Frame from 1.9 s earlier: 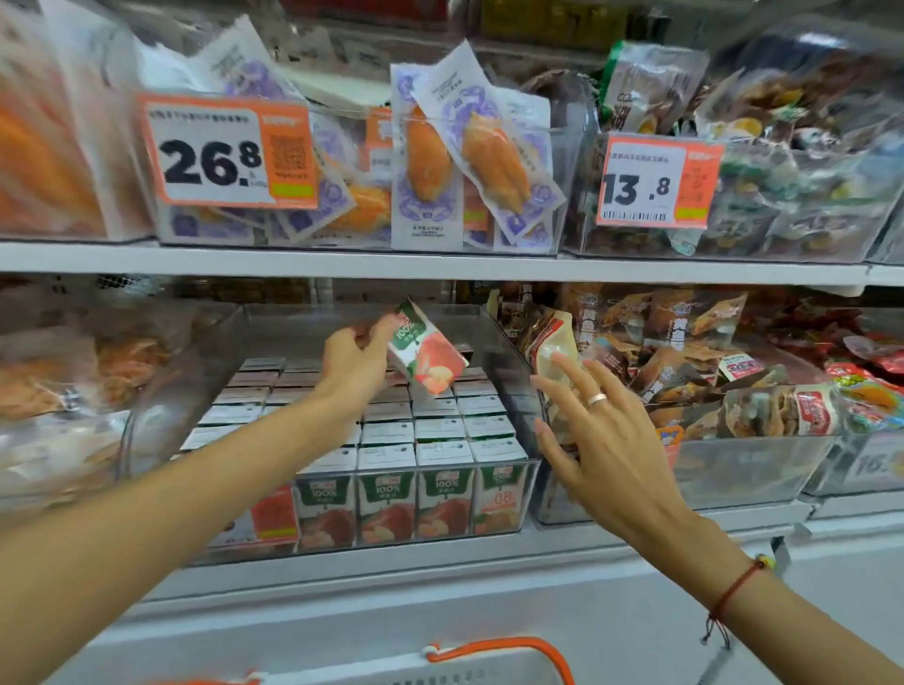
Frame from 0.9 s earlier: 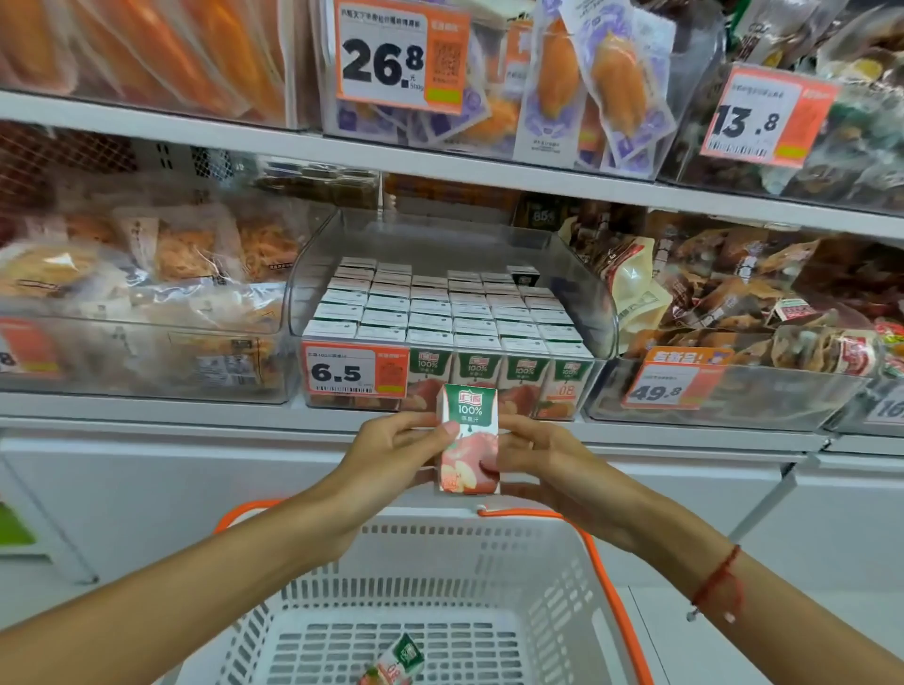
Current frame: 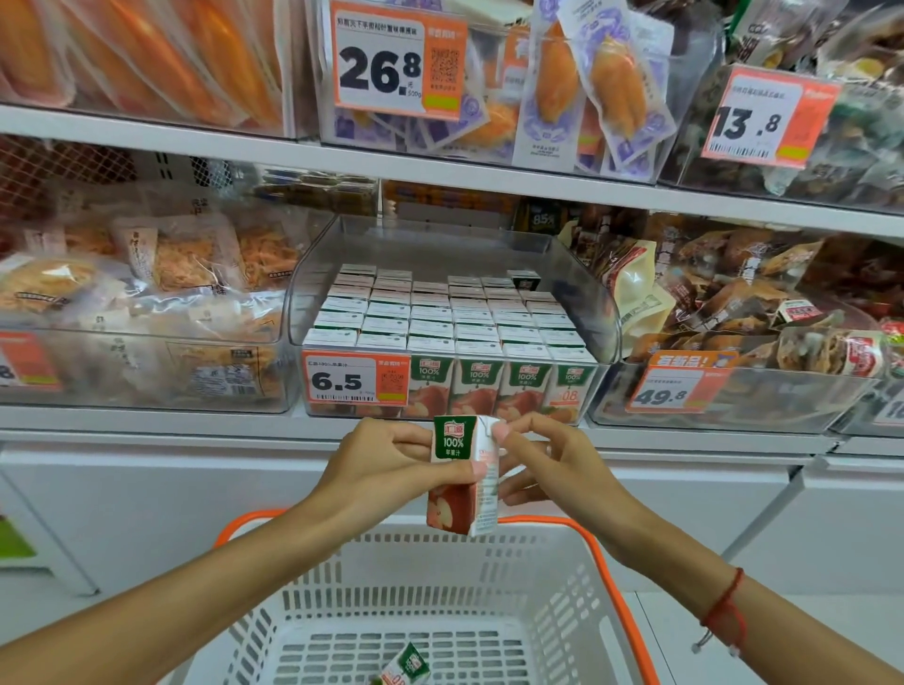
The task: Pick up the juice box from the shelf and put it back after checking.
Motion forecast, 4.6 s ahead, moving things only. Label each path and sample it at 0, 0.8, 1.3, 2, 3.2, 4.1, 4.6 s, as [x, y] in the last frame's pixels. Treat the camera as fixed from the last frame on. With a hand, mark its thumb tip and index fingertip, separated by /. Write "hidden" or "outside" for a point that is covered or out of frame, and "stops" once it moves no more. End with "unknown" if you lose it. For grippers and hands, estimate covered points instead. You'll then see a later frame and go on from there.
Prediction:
apple juice box: [463, 475] [466, 427] [464, 438] [467, 440] [476, 423] [472, 420] [464, 436]
left hand: [490, 461]/[467, 453] [455, 411]/[471, 413] [464, 435]/[464, 423] [462, 450]/[467, 419] [487, 463]/[467, 404] [458, 416]/[451, 363] [444, 413]/[441, 451]
right hand: [491, 430]/[491, 451] [476, 460]/[459, 448] [460, 493]/[485, 434] [490, 447]/[482, 414] [488, 458]/[488, 396] [495, 459]/[495, 368] [503, 421]/[485, 440]

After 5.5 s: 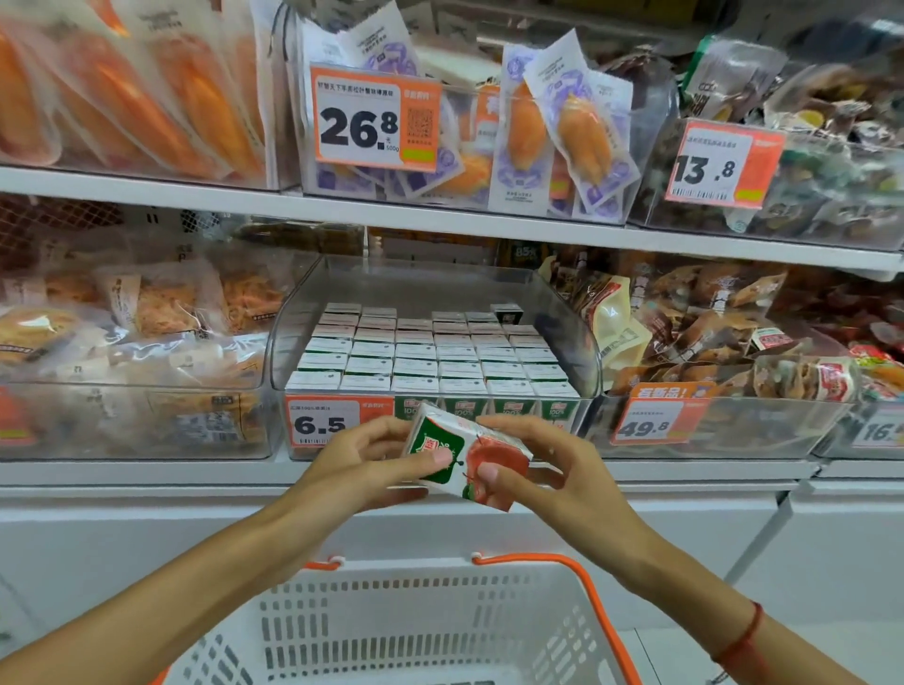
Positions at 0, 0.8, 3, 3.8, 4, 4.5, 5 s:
apple juice box: [468, 456] [502, 289] hidden [514, 318] stops
apple juice box: [507, 314] hidden [503, 300] [475, 467] [459, 500] [444, 473] [441, 485]
left hand: [461, 468]/[438, 438] [498, 285]/[468, 271] [501, 291]/[498, 291] [446, 402]/[457, 396] [434, 440]/[440, 430] [429, 458]/[439, 457] [441, 455]/[437, 460]
right hand: [484, 466]/[475, 425] [593, 352]/[588, 322] [597, 349]/[588, 329] [482, 401]/[460, 419] [461, 445]/[441, 458] [461, 506]/[441, 475] [423, 539]/[458, 474]

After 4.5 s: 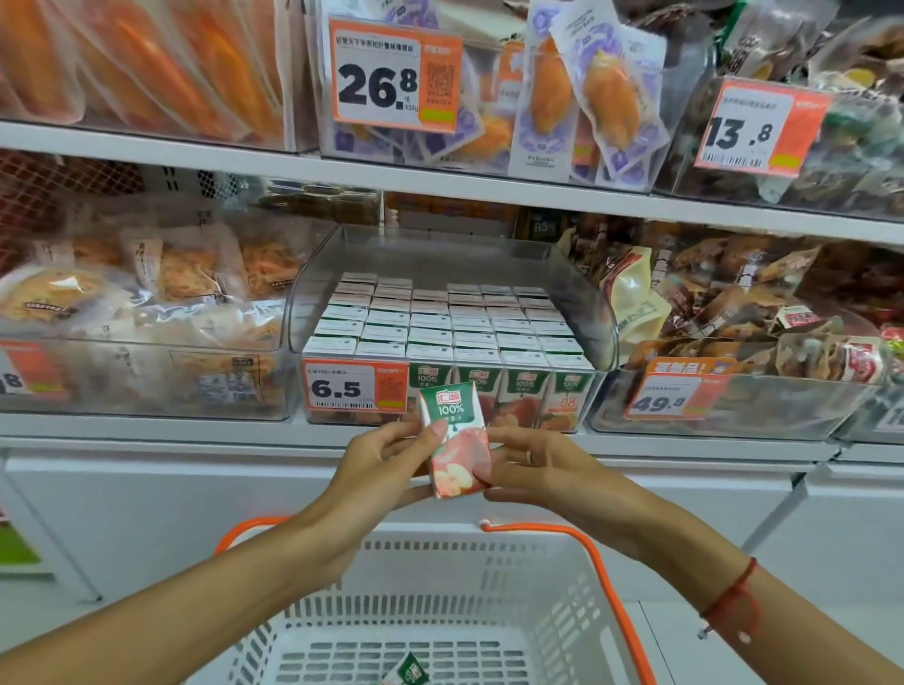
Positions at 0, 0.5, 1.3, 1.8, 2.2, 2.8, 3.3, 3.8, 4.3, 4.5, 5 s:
apple juice box: [456, 439] [453, 450] [467, 435] [481, 435] [484, 425] [491, 410] [496, 443] [494, 453] [472, 430] [483, 408] [484, 388]
left hand: [442, 423]/[451, 423] [453, 420]/[450, 426] [446, 416]/[461, 409] [472, 423]/[479, 401] [468, 446]/[475, 383] [456, 433]/[476, 390] [475, 419]/[476, 386] [479, 417]/[487, 475] [490, 467]/[459, 377] [480, 418]/[462, 355] [460, 384]/[464, 390]
right hand: [472, 470]/[453, 441] [435, 500]/[469, 440] [457, 469]/[477, 424] [502, 411]/[487, 399] [505, 451]/[505, 397] [509, 435]/[512, 362] [515, 476]/[499, 381] [510, 409]/[492, 445] [494, 444]/[478, 427] [486, 428]/[493, 384] [494, 440]/[487, 393]

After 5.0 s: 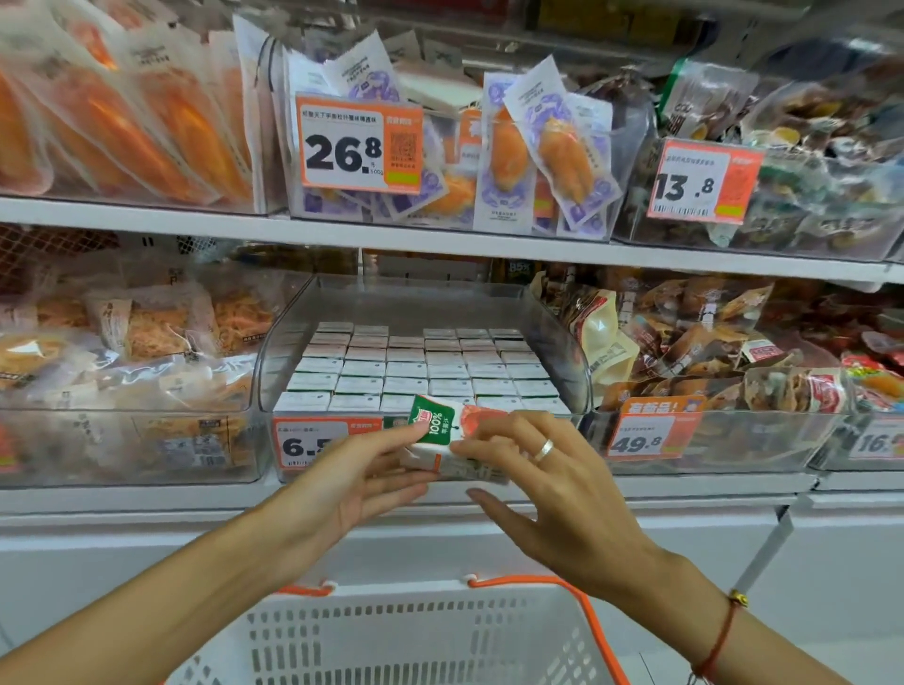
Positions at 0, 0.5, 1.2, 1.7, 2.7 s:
apple juice box: [459, 435] [480, 289] [506, 310] [503, 313] [505, 321]
left hand: [433, 434]/[440, 437] [479, 290]/[462, 273] [509, 313]/[507, 295] [500, 318]/[505, 301] [488, 320]/[506, 313]
right hand: [472, 488]/[462, 440] [578, 372]/[575, 337] [584, 365]/[576, 336] stops

